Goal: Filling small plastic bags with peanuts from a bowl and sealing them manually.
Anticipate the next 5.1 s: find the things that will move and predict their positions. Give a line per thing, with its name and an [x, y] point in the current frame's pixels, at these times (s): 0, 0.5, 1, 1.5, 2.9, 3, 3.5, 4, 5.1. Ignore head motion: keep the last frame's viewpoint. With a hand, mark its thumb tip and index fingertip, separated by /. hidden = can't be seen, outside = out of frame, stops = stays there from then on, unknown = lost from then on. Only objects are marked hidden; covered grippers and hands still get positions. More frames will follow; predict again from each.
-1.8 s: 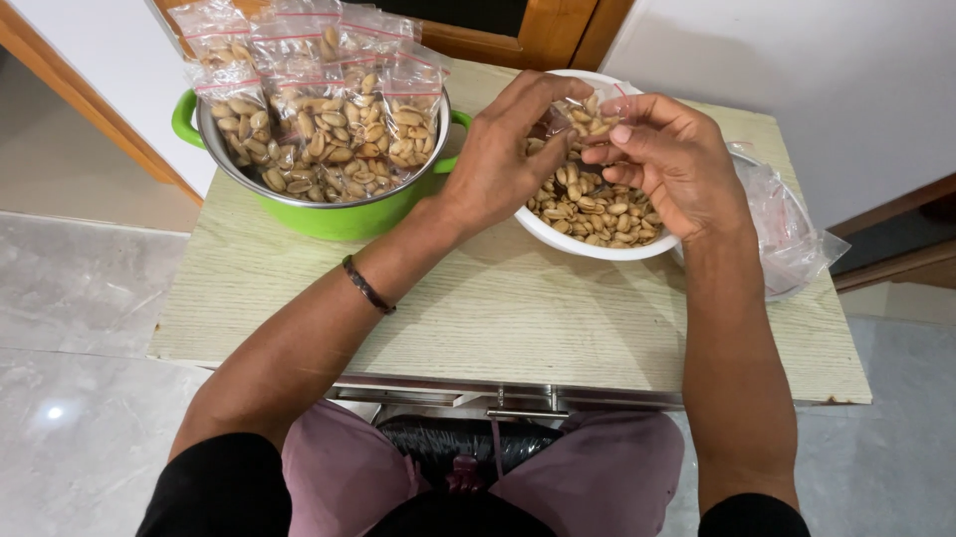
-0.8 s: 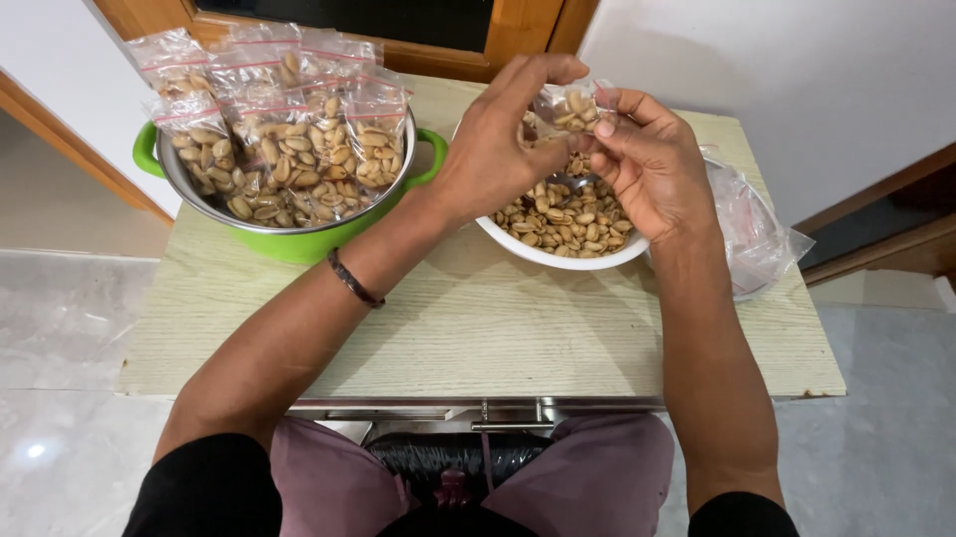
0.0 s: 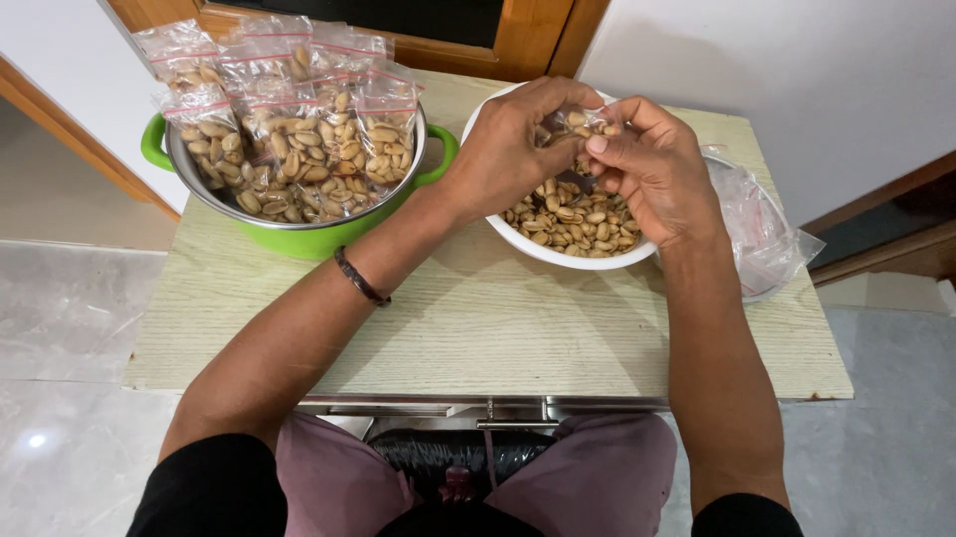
small clear zip bag: [575, 127] [572, 134] [573, 142] [578, 147] [581, 135] [578, 138] [568, 127] [555, 105] [548, 101]
metal spoon: [580, 179] [580, 179] hidden hidden hidden hidden [613, 166] [630, 161] [640, 141]
left hand: [578, 139]/[600, 105] [577, 137]/[595, 113] [578, 172]/[594, 111] [573, 166]/[594, 121] [594, 172]/[598, 101] [602, 175]/[603, 86] [603, 156]/[599, 76] [592, 126]/[575, 53] [589, 120]/[561, 39]
right hand: [587, 144]/[600, 126] [588, 140]/[596, 138] [584, 138]/[597, 148] [604, 118]/[592, 135] [598, 124]/[599, 139] [597, 124]/[599, 143] [647, 95]/[642, 107] [687, 105]/[688, 116] [681, 97]/[659, 117]

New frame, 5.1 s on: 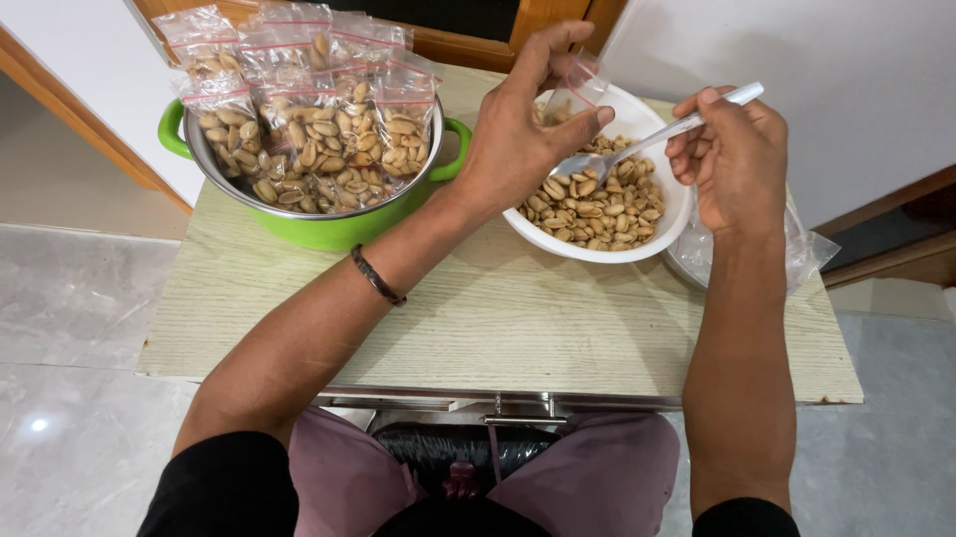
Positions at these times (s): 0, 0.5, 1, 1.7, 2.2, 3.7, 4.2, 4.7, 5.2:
small clear zip bag: [568, 94] [579, 110] [580, 132] [588, 154] [589, 137] [577, 114] stops
metal spoon: [657, 137] [758, 98] [736, 99] [733, 121] [765, 107] [656, 144] [671, 145] [635, 159] [667, 148]
left hand: [608, 115]/[584, 31] [598, 139]/[591, 48] [597, 152]/[597, 57] [606, 183]/[629, 94] [608, 170]/[617, 77] [603, 140]/[598, 62] stops
right hand: [701, 94]/[678, 113] [881, 62]/[822, 88] [805, 84]/[777, 84] [806, 98]/[772, 100] [875, 103]/[828, 103] [701, 80]/[673, 123] [727, 76]/[696, 119] [664, 100]/[644, 138] [716, 84]/[689, 122]

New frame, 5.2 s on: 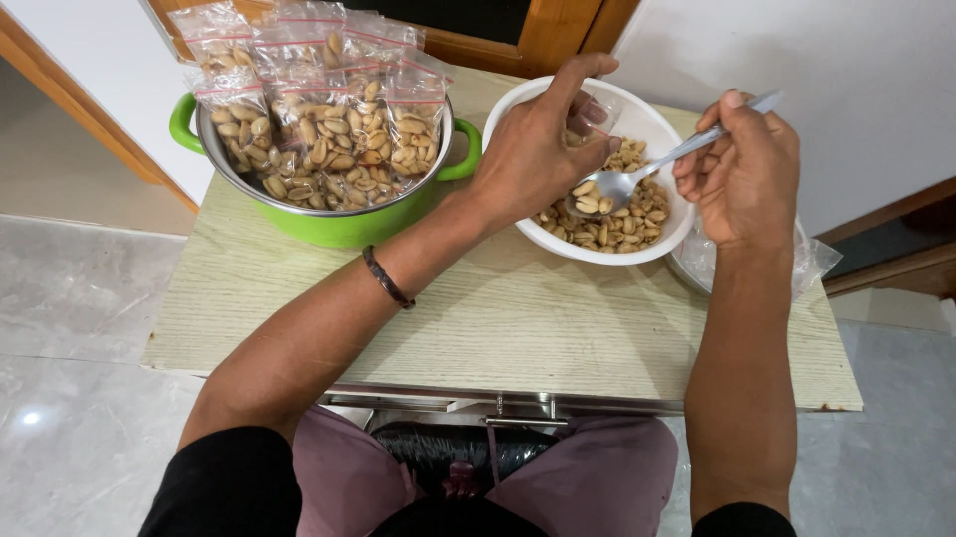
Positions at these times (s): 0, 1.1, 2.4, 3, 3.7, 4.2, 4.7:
small clear zip bag: [589, 118] [600, 141] [575, 101] [573, 96] [575, 99] [583, 110] [600, 142]
metal spoon: [675, 154] [759, 124] [661, 152] [667, 153] [664, 147] [762, 124] [750, 120]
left hand: [610, 148]/[610, 66] [616, 168]/[624, 82] [605, 123]/[588, 39] [600, 113]/[587, 38] [605, 118]/[587, 38] [608, 134]/[599, 53] [610, 167]/[623, 77]
right hand: [726, 91]/[698, 129] [834, 100]/[800, 113] [713, 91]/[678, 130] [718, 94]/[687, 130] [713, 92]/[679, 129] [855, 78]/[792, 106] [834, 76]/[778, 105]

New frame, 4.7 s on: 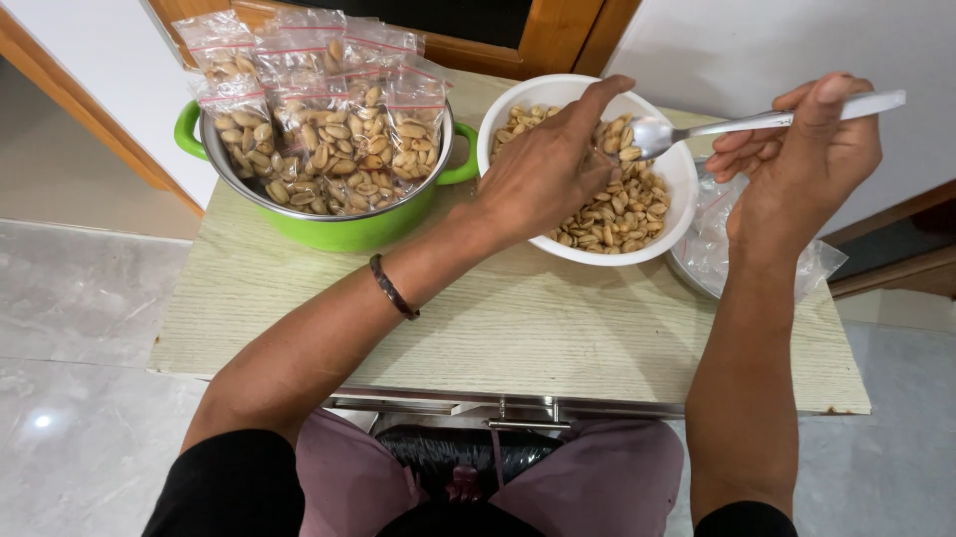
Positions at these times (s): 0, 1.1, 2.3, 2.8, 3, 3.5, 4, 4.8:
small clear zip bag: [600, 146] [596, 143] [598, 138] [610, 129] [620, 123] stops
left hand: [611, 172]/[623, 82] [604, 164]/[614, 74] [607, 163]/[614, 72] [613, 167]/[609, 77] [611, 157]/[611, 72] [598, 162]/[613, 71] stops
right hand: [835, 79]/[780, 108] [852, 57]/[789, 91] [614, 123]/[616, 110] [635, 116]/[635, 116] [648, 111]/[656, 106] [609, 147]/[642, 82] [603, 149]/[634, 83] [619, 136]/[651, 79]

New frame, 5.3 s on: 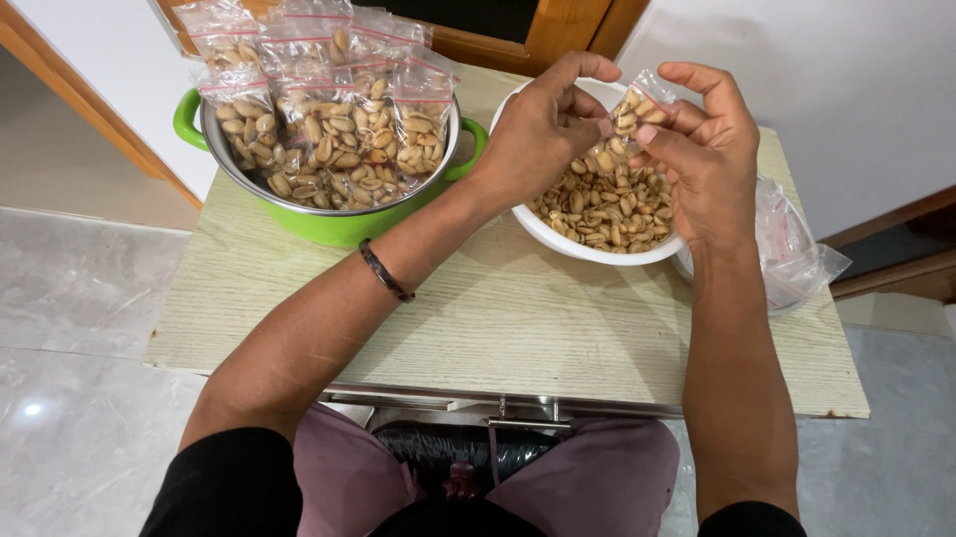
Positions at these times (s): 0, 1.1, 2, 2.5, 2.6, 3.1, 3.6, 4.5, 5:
small clear zip bag: [635, 112] [615, 137] [596, 164] [602, 165] [604, 165] [605, 162] [603, 162] [606, 160] [606, 141]
single peanut: hidden hidden [618, 117] [629, 128] [630, 126] [630, 118] [629, 122] [637, 111] hidden
left hand: [607, 129]/[617, 80] [608, 148]/[614, 92] [610, 127]/[616, 93] [600, 132]/[616, 90] [604, 129]/[617, 89] [597, 129]/[615, 86] [608, 131]/[621, 87] [621, 131]/[619, 90] [601, 108]/[605, 65]
right hand: [636, 129]/[661, 75] [611, 153]/[635, 92] [611, 147]/[619, 106] [625, 147]/[626, 94] [629, 146]/[627, 96] [630, 135]/[625, 109] [623, 134]/[625, 133] [632, 128]/[631, 137] [625, 134]/[626, 143]

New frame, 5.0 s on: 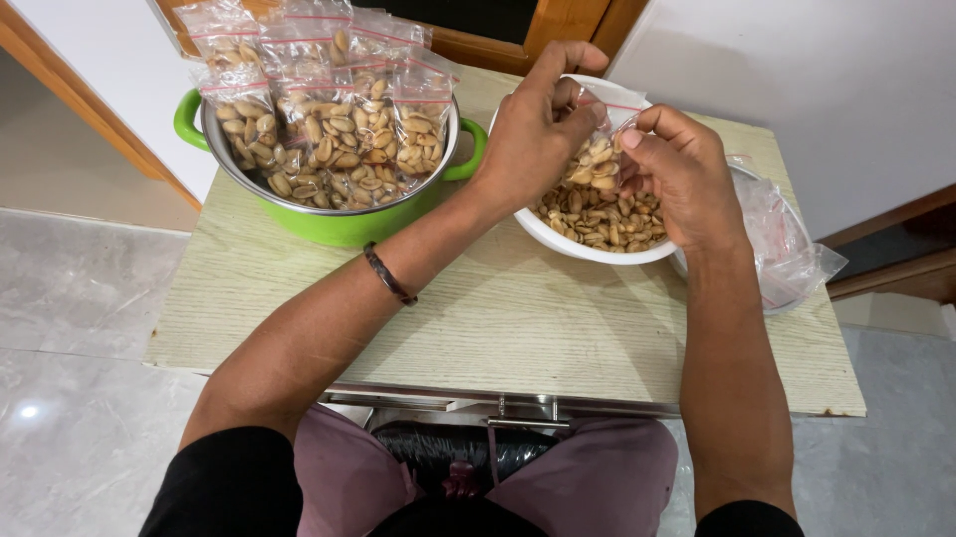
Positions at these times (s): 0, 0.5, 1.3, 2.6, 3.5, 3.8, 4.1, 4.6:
small clear zip bag: [603, 142] [612, 124] [616, 124] [611, 115] [631, 107] [626, 125] [625, 132] [623, 141]
left hand: [599, 109]/[603, 66] [613, 126]/[611, 67] [607, 148]/[622, 59] [606, 138]/[620, 59] [603, 132]/[602, 39] [600, 131]/[602, 41] [615, 129]/[610, 60] [614, 132]/[617, 72]
right hand: [623, 135]/[624, 144] [631, 123]/[634, 128] [635, 122]/[639, 130] [615, 144]/[626, 123] [614, 148]/[632, 137] [636, 124]/[643, 110] [632, 124]/[641, 122] [632, 129]/[632, 118]

